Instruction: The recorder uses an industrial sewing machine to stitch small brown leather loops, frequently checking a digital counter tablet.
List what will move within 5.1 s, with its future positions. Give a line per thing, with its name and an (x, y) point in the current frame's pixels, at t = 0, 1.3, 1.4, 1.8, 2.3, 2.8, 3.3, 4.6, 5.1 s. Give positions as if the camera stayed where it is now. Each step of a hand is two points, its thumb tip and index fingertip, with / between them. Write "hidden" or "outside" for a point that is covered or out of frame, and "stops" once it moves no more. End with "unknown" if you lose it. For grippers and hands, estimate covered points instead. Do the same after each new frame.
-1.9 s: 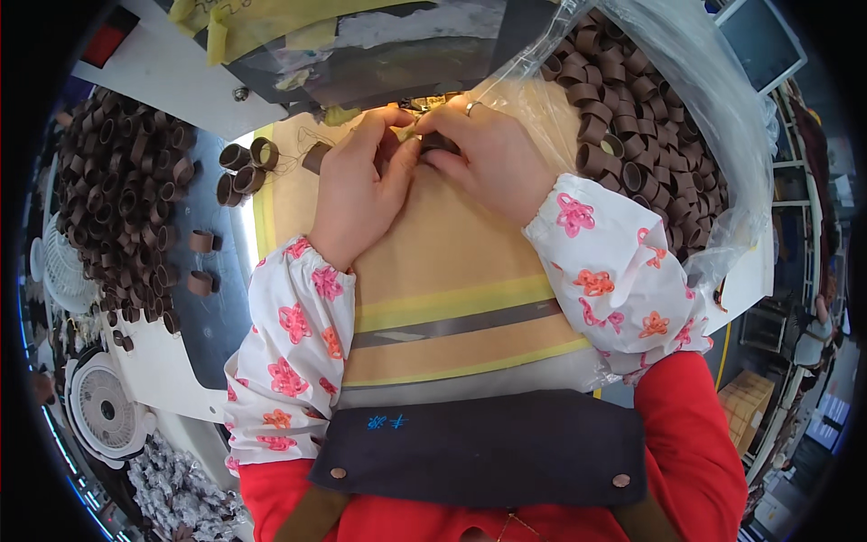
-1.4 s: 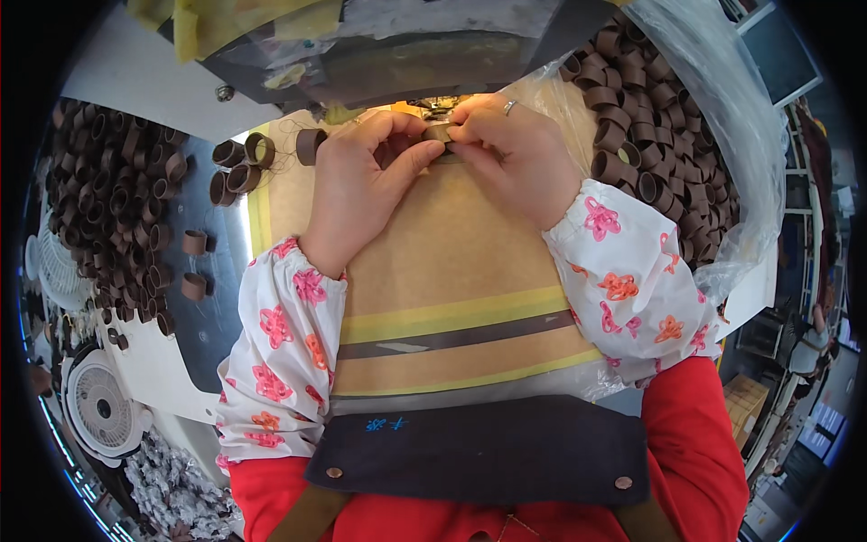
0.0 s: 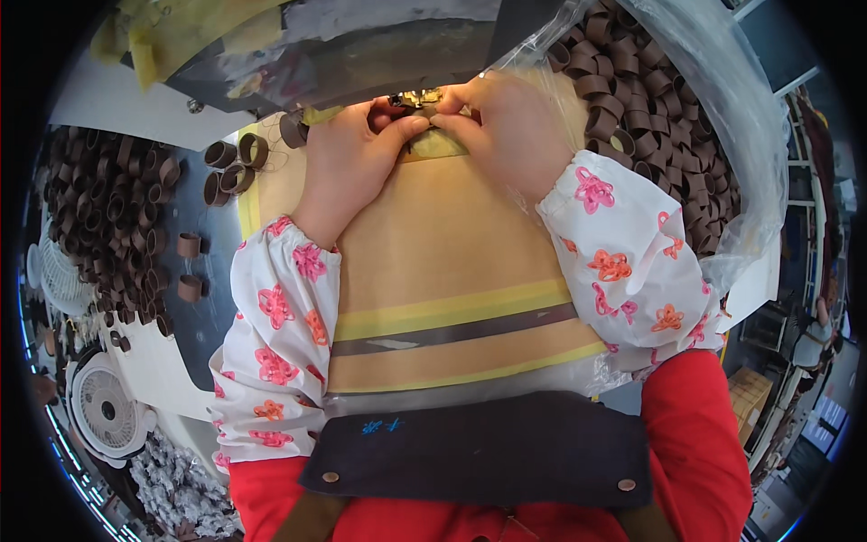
brown leather loop: (293, 130) (327, 136) (337, 131) hidden hidden hidden hidden (253, 148) (253, 148)
brown leather loop: (425, 118) hidden hidden (421, 128) (423, 120) (422, 119) (419, 123) (292, 147) hidden
brown leather loop: hidden hidden hidden hidden hidden hidden hidden (536, 130) (459, 126)
left hand: (406, 124)/(387, 122) (416, 143)/(415, 151) (415, 153)/(400, 160) (412, 144)/(401, 128) (405, 128)/(372, 148) (415, 123)/(390, 121) (408, 127)/(388, 125) (391, 130)/(383, 104) (398, 130)/(389, 119)
right hand: (439, 121)/(454, 113) (423, 212)/(407, 206) (425, 214)/(406, 209) (444, 142)/(447, 133) (447, 123)/(454, 116) (447, 119)/(456, 114) (436, 123)/(445, 115) (550, 121)/(544, 100) (465, 127)/(460, 116)

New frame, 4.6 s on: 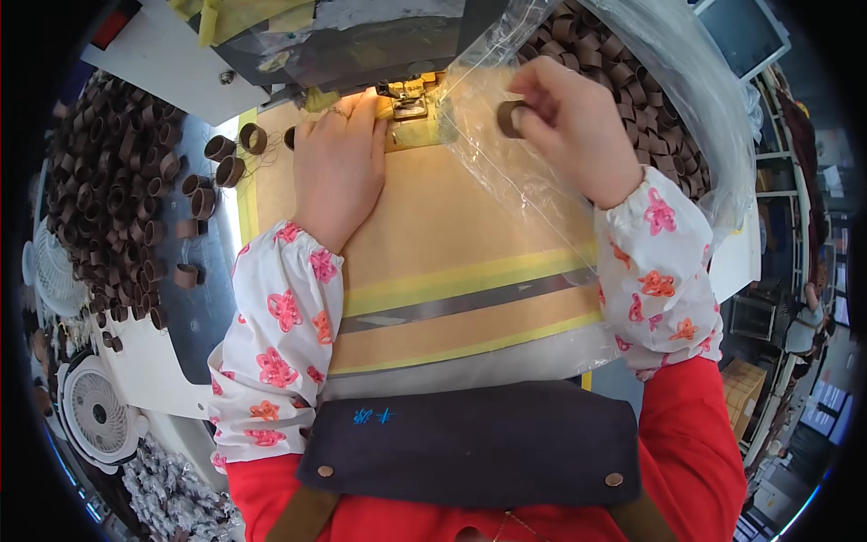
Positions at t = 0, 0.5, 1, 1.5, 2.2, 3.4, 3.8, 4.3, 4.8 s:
brown leather loop: (293, 137) hidden hidden hidden hidden hidden (332, 137) stops
brown leather loop: (512, 119) (440, 116) (419, 141) (418, 118) (410, 114) (411, 111) (422, 170) stops
left hand: (382, 124)/(375, 101) (388, 124)/(380, 114) (402, 144)/(406, 130) (410, 134)/(397, 126) (403, 122)/(384, 117) (403, 119)/(382, 113) (411, 189)/(396, 167) (406, 186)/(403, 160) (406, 182)/(410, 153)
right hand: (524, 110)/(518, 93) (449, 120)/(444, 111) (429, 129)/(426, 119) (441, 136)/(438, 124) (427, 112)/(426, 107) (429, 114)/(436, 108) (441, 186)/(455, 167) (444, 161)/(447, 165) (444, 168)/(443, 172)

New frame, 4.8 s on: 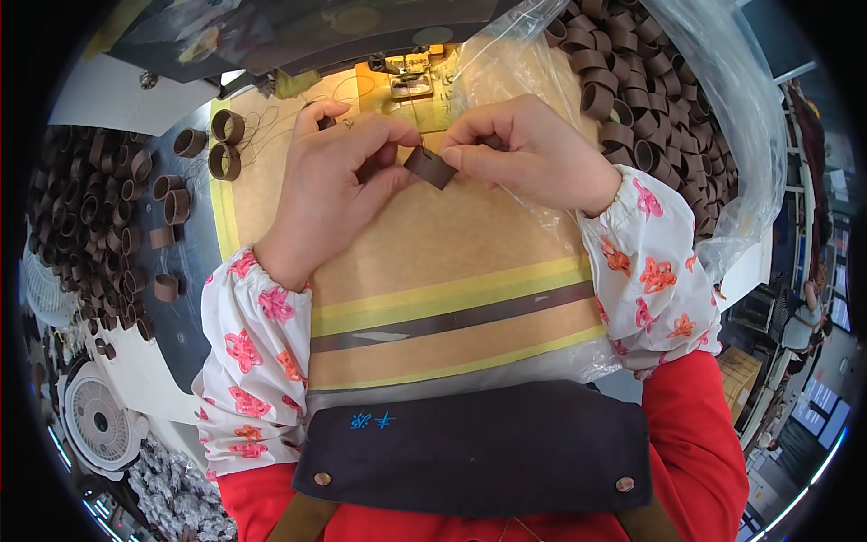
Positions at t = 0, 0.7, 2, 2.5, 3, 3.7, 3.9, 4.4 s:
brown leather loop: (429, 167) (428, 168) (380, 214) (380, 214) (382, 189) (320, 265) (319, 274) (360, 274)
red and black thread snips: hidden hidden (683, 257) (385, 246) (611, 282) (491, 223) (397, 202) hidden
left hand: (404, 174)/(410, 140) (406, 168)/(410, 146) (351, 270)/(343, 272) (357, 270)/(338, 285) (375, 192)/(359, 168) (317, 254)/(328, 240) (325, 263)/(330, 250) (353, 257)/(345, 241)
right hand: (451, 160)/(448, 161) (442, 166)/(445, 167) (682, 276)/(694, 245) (389, 273)/(417, 248) (586, 303)/(621, 281) (484, 255)/(518, 225) (396, 233)/(424, 202) (374, 220)/(393, 199)

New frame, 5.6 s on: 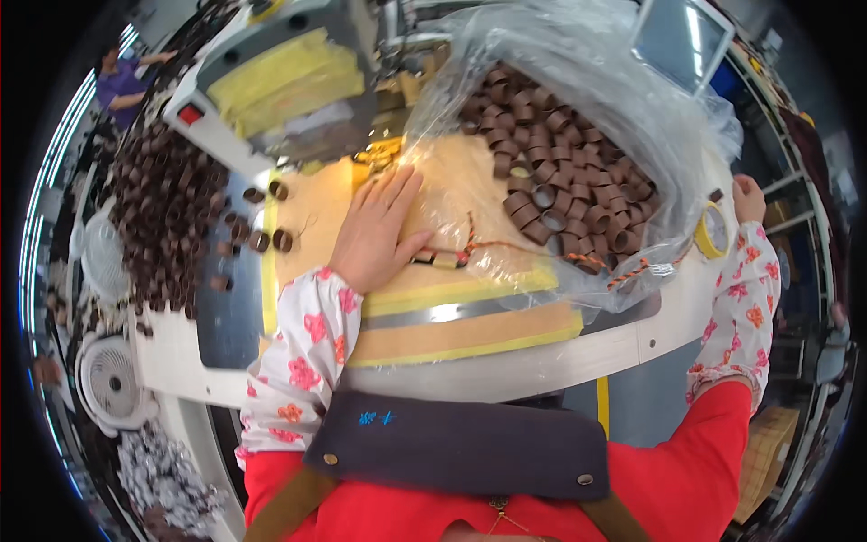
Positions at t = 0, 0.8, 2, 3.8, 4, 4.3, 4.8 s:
right hand: (734, 182)/(736, 176) (675, 114)/(674, 107) (662, 81)/(668, 85) (673, 93)/(679, 94) (673, 95)/(679, 96) (673, 101)/(681, 96) (696, 94)/(702, 89)

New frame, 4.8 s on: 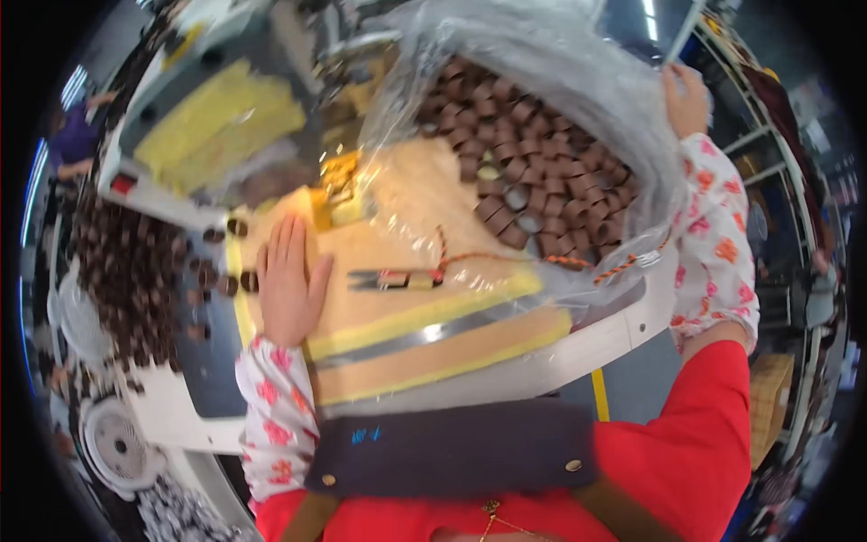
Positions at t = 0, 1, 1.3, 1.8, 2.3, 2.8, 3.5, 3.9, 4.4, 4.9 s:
brown leather loop: hidden (482, 141) (395, 181) (373, 196) (362, 204) (603, 72) (643, 75) (367, 222) (373, 204) (353, 209)
left hand: (319, 260)/(293, 222) (334, 207)/(317, 186) (343, 200)/(330, 199) (338, 231)/(327, 240) (338, 213)/(331, 216) (308, 219)/(305, 209) (332, 238)/(319, 247) (331, 213)/(330, 220) (341, 214)/(332, 214) (350, 221)/(342, 210)
right hand: (662, 68)/(667, 62) (492, 135)/(483, 124) (401, 174)/(400, 166) (373, 195)/(362, 187) (365, 205)/(359, 191) (594, 79)/(585, 55) (644, 76)/(637, 66) (370, 221)/(345, 215) (365, 202)/(357, 181) (363, 216)/(354, 198)

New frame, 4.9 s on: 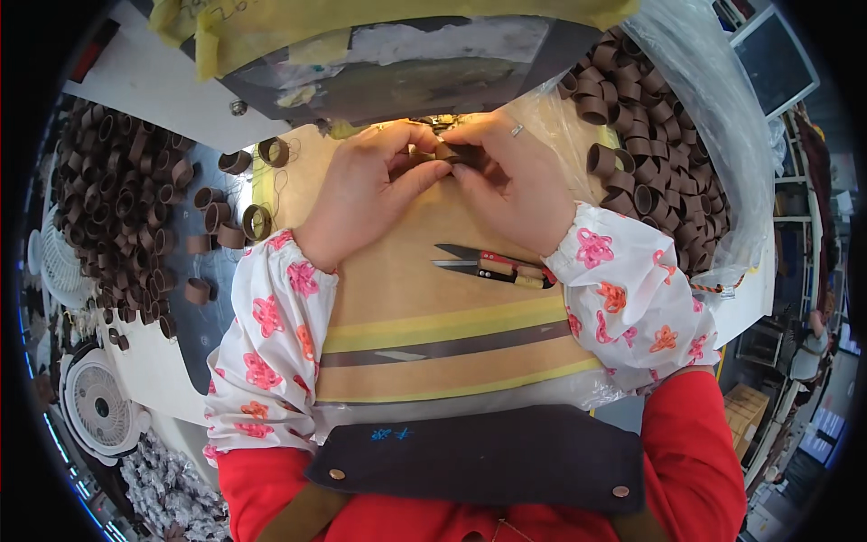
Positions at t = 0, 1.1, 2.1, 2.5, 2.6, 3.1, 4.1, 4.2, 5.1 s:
brown leather loop: (448, 154) (437, 137) (435, 140) (431, 139) (424, 188) (429, 172) (439, 142) stops
left hand: (442, 169)/(429, 151) (427, 142)/(411, 137) (422, 141)/(408, 140) (420, 151)/(392, 149) (417, 192)/(395, 181) (430, 168)/(436, 171) (414, 148)/(396, 150) (413, 146)/(394, 150) (426, 143)/(407, 139)
right hand: (461, 167)/(456, 141) (457, 143)/(466, 135) (451, 139)/(460, 133) (441, 152)/(454, 144) (443, 188)/(456, 176) (441, 220)/(428, 209) (461, 143)/(469, 138) (461, 143)/(469, 137) (453, 143)/(461, 134)

